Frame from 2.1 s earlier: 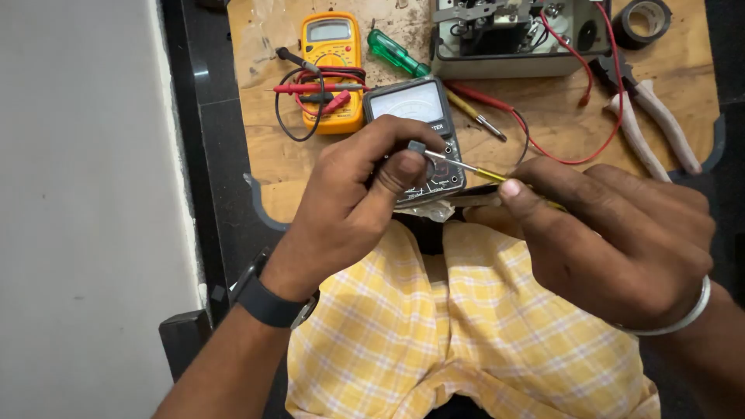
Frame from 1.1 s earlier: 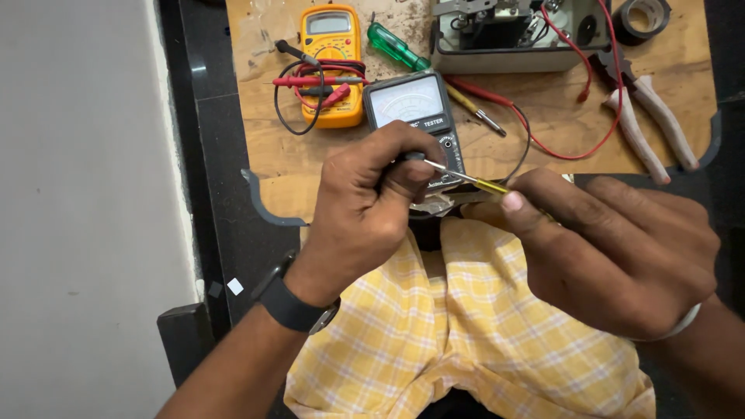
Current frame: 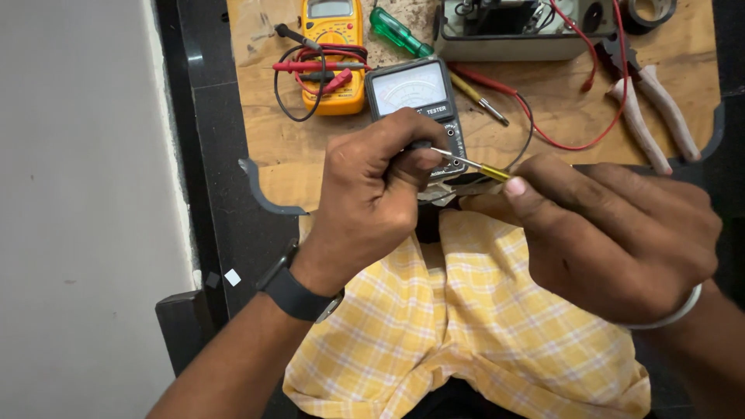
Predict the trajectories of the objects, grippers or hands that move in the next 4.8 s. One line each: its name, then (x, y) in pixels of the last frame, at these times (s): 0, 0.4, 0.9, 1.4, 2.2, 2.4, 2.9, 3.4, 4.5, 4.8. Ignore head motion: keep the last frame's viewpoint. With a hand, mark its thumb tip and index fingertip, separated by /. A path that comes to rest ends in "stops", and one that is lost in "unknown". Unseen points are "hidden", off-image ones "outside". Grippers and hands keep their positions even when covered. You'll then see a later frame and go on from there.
yellow-handled screwdriver: (503, 177) (502, 179) (506, 177) (509, 178) (516, 167) (493, 183) (544, 97) (509, 83) hidden hidden
small black plug connector: (423, 145) (424, 145) (427, 146) (428, 149) (441, 144) (450, 159) (453, 154) (413, 103) (367, 72) (409, 91)
thin black test lead wire: (530, 137) (530, 137) (530, 137) (530, 137) (530, 137) (530, 137) (530, 137) (509, 168) (456, 200) (496, 189)
left hand: (431, 147)/(441, 148) (437, 142)/(436, 154) (435, 147)/(444, 152) (439, 149)/(441, 161) (435, 141)/(458, 160) (436, 162)/(464, 185) (433, 150)/(461, 188) (391, 103)/(432, 116) (350, 73)/(367, 53) (397, 91)/(405, 73)
right hand: (530, 179)/(516, 181) (537, 182)/(517, 185) (532, 186)/(524, 186) (552, 185)/(530, 180) (529, 171)/(531, 171) (516, 198)/(520, 172) (556, 105)/(563, 99) (523, 103)/(527, 95) (471, 139)/(453, 116) (477, 98)/(461, 82)

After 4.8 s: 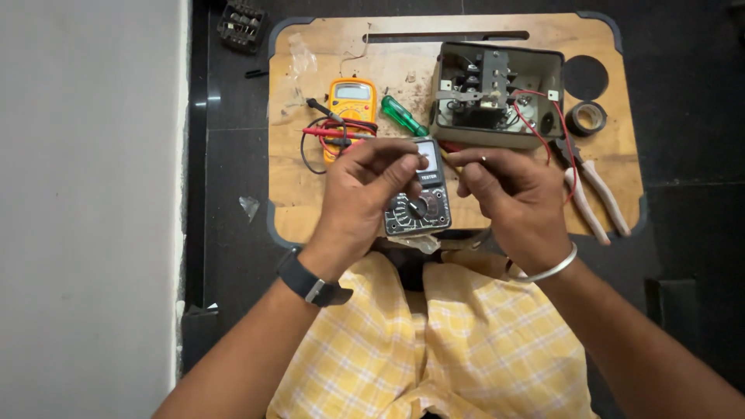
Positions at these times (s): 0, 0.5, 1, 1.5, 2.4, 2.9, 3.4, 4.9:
small black plug connector: (419, 163) (440, 179) (441, 179) (445, 181) (450, 180) (453, 180) stops
thin black test lead wire: (483, 236) (467, 175) (468, 169) (464, 168) (462, 169) (502, 191) (501, 192) (478, 213)
left hand: (411, 162)/(416, 149) (430, 179)/(439, 169) (431, 182)/(440, 169) (435, 182)/(443, 169) (440, 184)/(448, 168) (444, 184)/(455, 168) (444, 184)/(450, 172) (456, 196)/(446, 176)
right hand: (467, 173)/(455, 160) (468, 186)/(468, 176) (477, 183)/(484, 173) (471, 184)/(479, 173) (467, 190)/(474, 176) (467, 188)/(472, 177) (467, 184)/(472, 176) (468, 191)/(465, 177)

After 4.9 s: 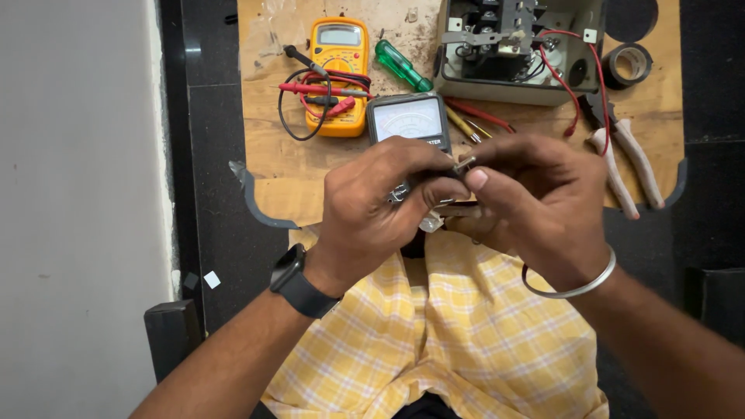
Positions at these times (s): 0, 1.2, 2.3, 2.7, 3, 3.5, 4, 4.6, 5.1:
small black plug connector: (461, 169) (470, 187) (458, 165) (449, 161) (446, 156) (470, 186) (466, 160) (463, 166) (459, 152)
thin black test lead wire: (489, 228) (493, 252) (511, 190) (489, 237) (495, 233) (505, 226) (505, 232) (502, 242) (499, 244)
left hand: (460, 187)/(448, 162) (462, 190)/(456, 170) (454, 182)/(455, 162) (443, 170)/(436, 152) (438, 165)/(443, 162) (465, 207)/(468, 179) (453, 179)/(456, 167) (449, 177)/(449, 153) (440, 158)/(451, 136)
right hand: (477, 178)/(473, 158) (495, 175)/(486, 183) (469, 167)/(481, 152) (468, 175)/(464, 175) (450, 184)/(463, 169) (478, 171)/(473, 166) (486, 159)/(472, 160) (477, 162)/(472, 170) (466, 161)/(465, 166)

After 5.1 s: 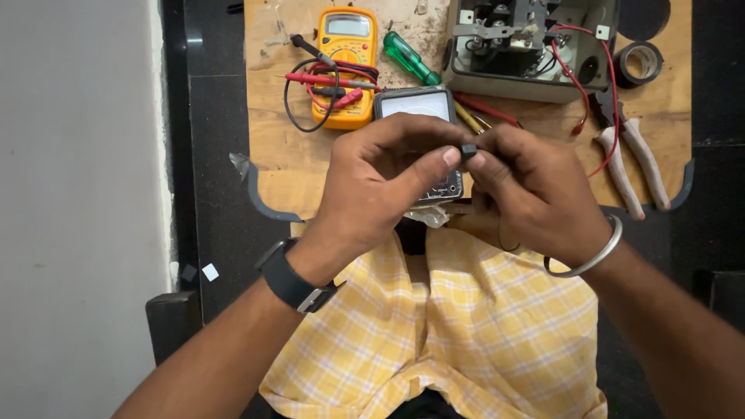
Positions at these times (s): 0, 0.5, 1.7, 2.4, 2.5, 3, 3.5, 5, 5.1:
small black plug connector: (468, 151) (436, 157) (391, 196) (391, 195) (393, 197) (419, 171) (430, 169) (439, 174) hidden
thin black test lead wire: (504, 244) (474, 242) (398, 222) (400, 232) (401, 233) (427, 227) (436, 179) (477, 246) (478, 248)
left hand: (450, 156)/(461, 134) (430, 163)/(437, 153) (385, 197)/(387, 184) (389, 197)/(388, 182) (391, 199)/(389, 183) (409, 174)/(407, 172) (429, 157)/(424, 158) (438, 148)/(423, 201) (444, 158)/(437, 208)
right hand: (473, 161)/(471, 166) (448, 166)/(439, 169) (434, 208)/(434, 198) (437, 208)/(442, 196) (435, 208)/(441, 196) (426, 194)/(417, 188) (437, 192)/(436, 176) (452, 187)/(461, 179) (458, 177)/(466, 170)

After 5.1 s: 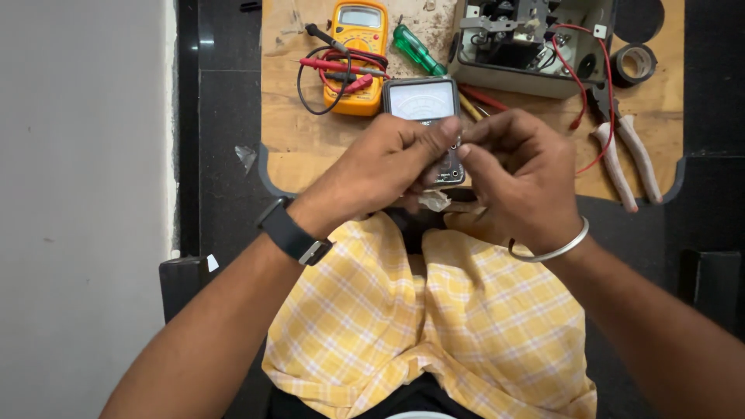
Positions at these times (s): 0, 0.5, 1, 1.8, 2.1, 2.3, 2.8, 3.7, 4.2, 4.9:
thin black test lead wire: (480, 214) (488, 208) (488, 208) (479, 209) (500, 172) (482, 214) (494, 203) (489, 206) (498, 181) (519, 181)
left hand: (451, 124)/(442, 177) (445, 128)/(415, 154) (437, 148)/(415, 133) (449, 132)/(445, 131) (421, 117)/(421, 145) (441, 126)/(442, 108) (451, 141)/(449, 133) (457, 148)/(459, 135) (449, 146)/(440, 148) (460, 159)/(463, 150)
right hand: (463, 148)/(470, 142) (481, 140)/(480, 132) (482, 136)/(477, 132) (462, 147)/(467, 141) (461, 146)/(468, 139) (471, 143)/(478, 133) (472, 141)/(471, 137) (476, 144)/(480, 135) (455, 162)/(467, 145) (481, 155)/(491, 146)

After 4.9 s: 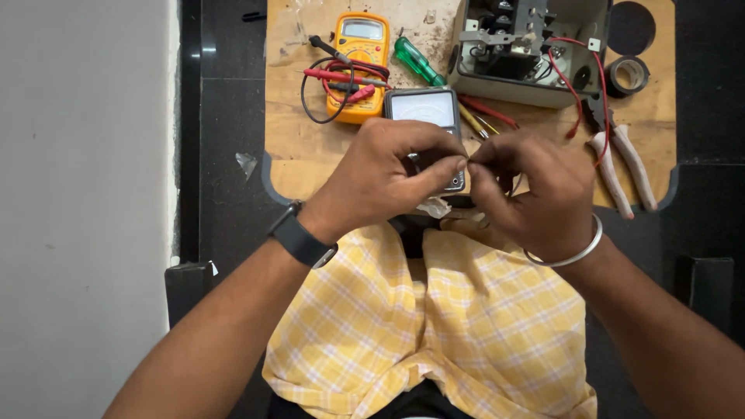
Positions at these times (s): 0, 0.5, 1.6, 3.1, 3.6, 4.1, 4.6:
thin black test lead wire: (514, 186) (510, 190) (509, 186) (508, 185) (499, 185) (479, 204) (482, 200)
pink-handled pliers: (612, 148) (612, 148) (612, 148) (599, 147) (699, 96) (519, 178) (516, 181)
left hand: (457, 165)/(460, 156) (457, 173)/(458, 157) (433, 153)/(443, 133) (468, 159)/(480, 155) (466, 153)/(467, 155) (458, 143)/(462, 138) (477, 160)/(479, 150)
right hand: (477, 161)/(488, 152) (475, 166)/(487, 156) (478, 162)/(491, 157) (591, 172)/(618, 154) (670, 176)/(630, 110) (521, 220)/(518, 155) (524, 214)/(538, 147)

